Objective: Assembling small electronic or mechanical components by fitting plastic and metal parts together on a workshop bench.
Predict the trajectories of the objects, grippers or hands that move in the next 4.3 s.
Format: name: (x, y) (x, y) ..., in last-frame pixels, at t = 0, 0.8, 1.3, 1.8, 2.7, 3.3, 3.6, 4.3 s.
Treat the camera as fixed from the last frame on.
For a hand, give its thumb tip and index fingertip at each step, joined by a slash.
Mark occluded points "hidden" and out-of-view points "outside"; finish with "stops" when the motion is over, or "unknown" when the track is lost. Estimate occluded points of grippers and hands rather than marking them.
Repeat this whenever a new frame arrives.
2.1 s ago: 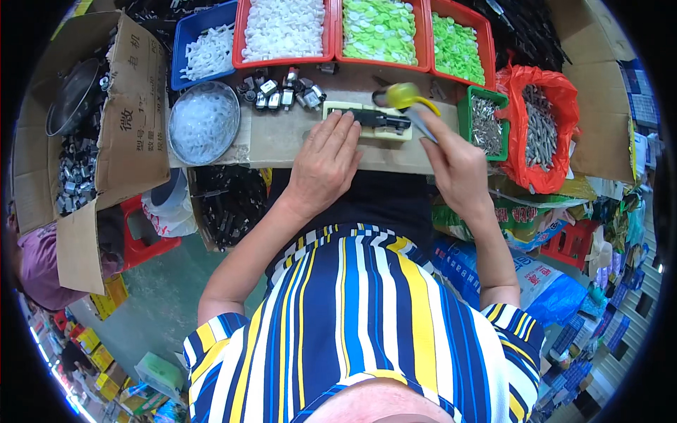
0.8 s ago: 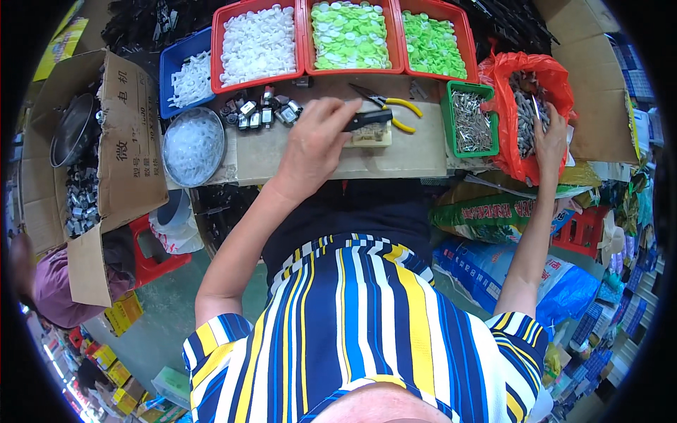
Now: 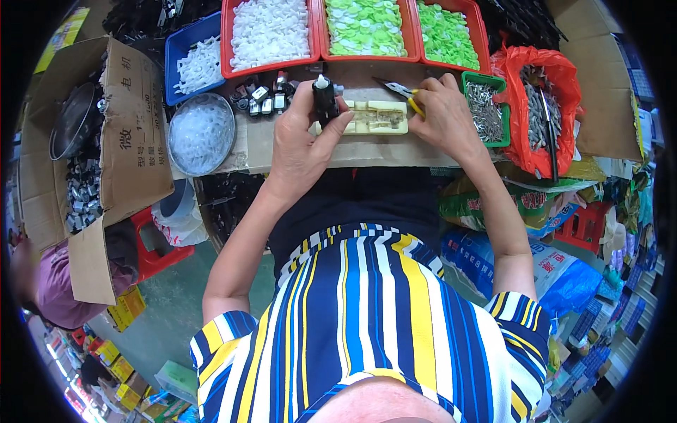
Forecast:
yellow-handled pliers: (410, 96) (399, 115) (407, 139) (417, 104) (402, 96) stops
black assembled gearbox: (325, 102) (350, 112) (345, 167) (287, 189) hidden hidden hidden hidden
small silver motor: hidden hidden hidden hidden hidden (317, 111) (318, 110) (302, 104)
left hand: (346, 117)/(336, 96) (364, 115)/(355, 114) (343, 129)/(366, 173) (296, 196)/(285, 194) (305, 113)/(304, 96) (321, 121)/(310, 107) (321, 120)/(310, 103) (313, 113)/(303, 99)
right hand: (421, 112)/(421, 102) (421, 135)/(410, 129) (426, 152)/(422, 152) (430, 126)/(424, 111) (412, 62)/(409, 52) outside outside (381, 57)/(379, 52)

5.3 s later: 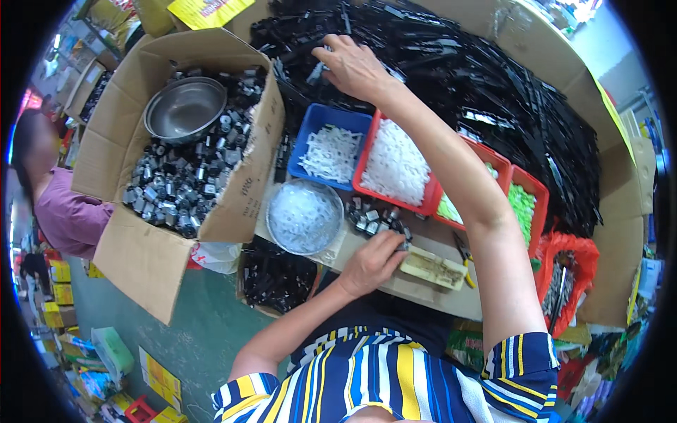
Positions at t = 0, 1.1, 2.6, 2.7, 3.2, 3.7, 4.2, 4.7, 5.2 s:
black plastic housing half: hidden hidden (388, 177) (425, 207) (438, 269) (432, 275) (430, 275) (429, 265) (436, 268)
small silver motor: (403, 244) (405, 243) (402, 242) (400, 241) (397, 251) (411, 263) (421, 268) (422, 258) (419, 258)
left hand: (404, 255)/(402, 238) (405, 253)/(405, 237) (404, 247)/(403, 234) (402, 244)/(400, 231) (394, 247)/(395, 233) (403, 261)/(410, 246) (416, 256)/(417, 249) (414, 249)/(410, 245) (411, 253)/(407, 249)
right hand: (327, 73)/(318, 52) (422, 94)/(413, 77) (413, 180)/(410, 174) (446, 215)/(448, 208) (446, 273)/(448, 269) (431, 272)/(435, 256) (419, 271)/(424, 256) (420, 261)/(425, 253) (444, 268)/(450, 254)

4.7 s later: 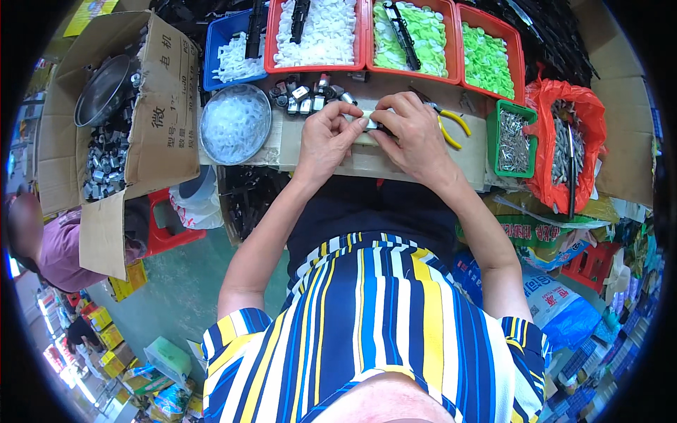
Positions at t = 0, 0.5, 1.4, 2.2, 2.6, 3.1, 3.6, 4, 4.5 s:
black plastic housing half: (379, 127) (390, 128) (396, 130) stops
white plastic gear: hidden hidden hidden hidden (381, 104) (393, 115) (392, 129) (389, 127) (383, 126)
thin metal pin: hidden hidden hidden hidden (387, 104) (397, 114) (393, 126) (391, 123) hidden
left hand: (365, 120)/(361, 118) (365, 127)/(361, 125) (339, 42)/(335, 44) (346, 51)/(346, 50) (366, 103)/(371, 97) (383, 117)/(384, 112) (392, 137)/(395, 118) (375, 142)/(375, 119) (378, 152)/(383, 131)
right hand: (377, 132)/(379, 120) (408, 132)/(409, 113) (517, 126)/(520, 128) (433, 97)/(434, 93) (392, 99)/(390, 89) (400, 118)/(398, 109) (397, 133)/(400, 126) (399, 127)/(402, 121) (393, 128)/(397, 122)

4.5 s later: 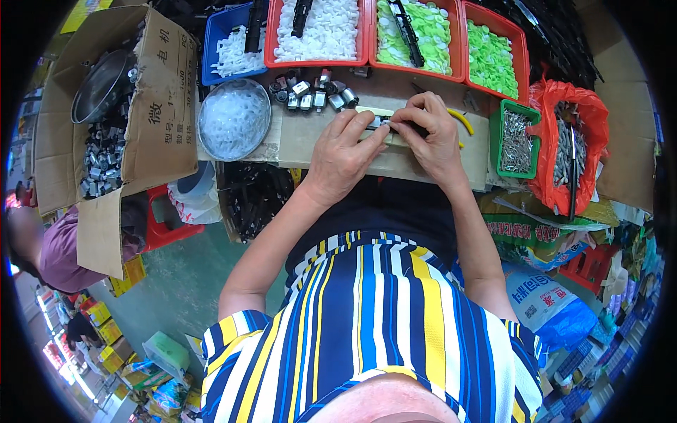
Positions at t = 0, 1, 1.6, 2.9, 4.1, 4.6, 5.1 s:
light green plastic gear: hidden hidden hidden (438, 105) (397, 127) stops
left hand: (380, 149)/(386, 128) (425, 55)/(427, 47) (420, 49)/(419, 47) (426, 110)/(430, 99) (387, 147)/(392, 136) (374, 152)/(388, 132) (386, 148)/(392, 138)
right hand: (396, 126)/(400, 120) (513, 138)/(515, 136) (511, 130)/(514, 128) (440, 123)/(444, 117) (403, 136)/(405, 130) (401, 136)/(403, 132) (418, 133)/(420, 122)

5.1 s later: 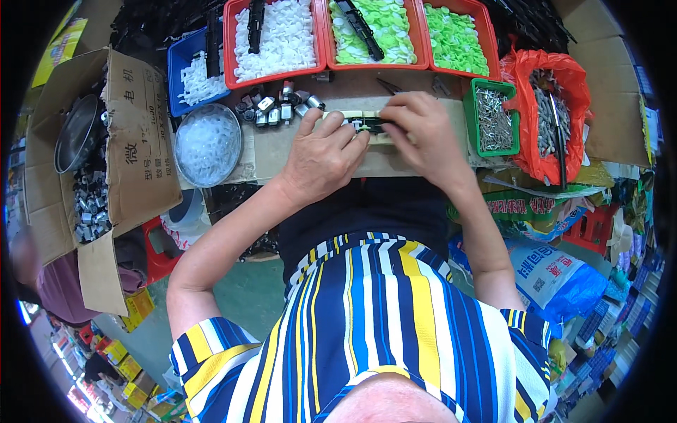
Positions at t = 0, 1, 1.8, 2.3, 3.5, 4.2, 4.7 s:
green plastic gear: hidden hidden (439, 101) (452, 109) (403, 126) (374, 123) (366, 128)
thin metal pin: hidden hidden (492, 109) (450, 116) (401, 125) (375, 121) hidden
left hand: (359, 149)/(362, 138) (422, 39)/(422, 38) (431, 107)/(427, 96) (441, 118)/(439, 104) (396, 141)/(392, 122) (369, 146)/(363, 123) (359, 153)/(366, 134)
right hand: (388, 128)/(388, 117) (485, 112)/(488, 112) (496, 113)/(498, 110) (452, 123)/(464, 120) (407, 130)/(411, 122) (386, 127)/(387, 121) (377, 129)/(377, 124)

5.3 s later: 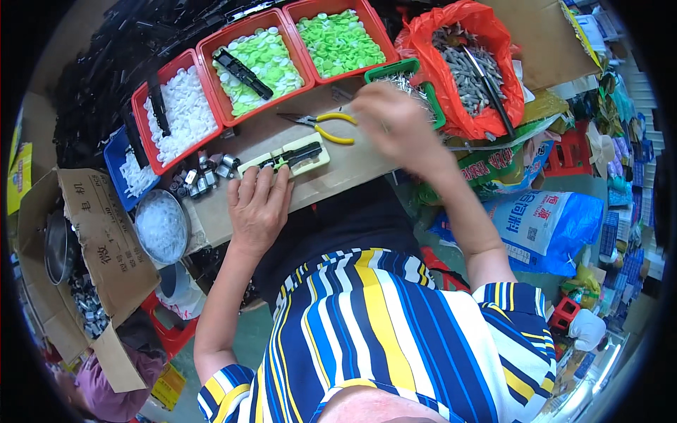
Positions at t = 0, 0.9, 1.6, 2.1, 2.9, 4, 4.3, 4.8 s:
white plastic rod: hidden hidden hidden (161, 198) (223, 173) (267, 167) (289, 153) (289, 157)
grey plastic sleeve: hidden hidden hidden hidden (263, 162) (301, 151) (311, 144) (308, 150)
left hand: (287, 186)/(284, 168) (126, 171)/(124, 162) (114, 161)/(110, 160) (159, 201)/(155, 199) (205, 179)/(205, 171) (276, 169)/(267, 156) (281, 171)/(271, 157) (285, 166)/(278, 152)
right hand: (360, 119)/(359, 108) (461, 51)/(463, 44) (458, 54)/(458, 48) (455, 39)/(451, 27) (274, 168)/(267, 157) (312, 143)/(311, 146) (318, 134)/(319, 139) (317, 147)/(319, 139)

